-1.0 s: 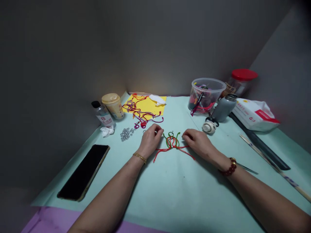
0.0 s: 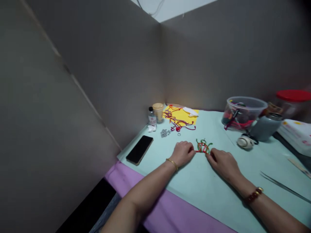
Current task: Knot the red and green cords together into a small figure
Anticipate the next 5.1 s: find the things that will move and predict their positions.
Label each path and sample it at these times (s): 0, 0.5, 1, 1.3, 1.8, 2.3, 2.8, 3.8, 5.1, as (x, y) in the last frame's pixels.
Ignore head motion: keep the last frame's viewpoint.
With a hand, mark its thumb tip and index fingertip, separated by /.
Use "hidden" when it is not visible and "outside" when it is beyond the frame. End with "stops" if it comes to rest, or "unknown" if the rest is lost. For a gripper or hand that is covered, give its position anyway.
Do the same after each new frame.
left hand: (195, 152)/(193, 152) (196, 159)/(191, 156) (189, 161)/(187, 160) (187, 156)/(186, 157) (192, 153)/(193, 154) (201, 156)/(202, 155) (214, 184)/(221, 164) (213, 189)/(221, 167) (213, 188)/(222, 166)
right hand: (208, 154)/(213, 159) (207, 157)/(212, 161) (208, 158)/(212, 163) (212, 157)/(214, 160) (213, 159)/(214, 163) (215, 140)/(212, 141) (212, 141)/(212, 143) (200, 138)/(199, 140) (209, 128)/(206, 129)

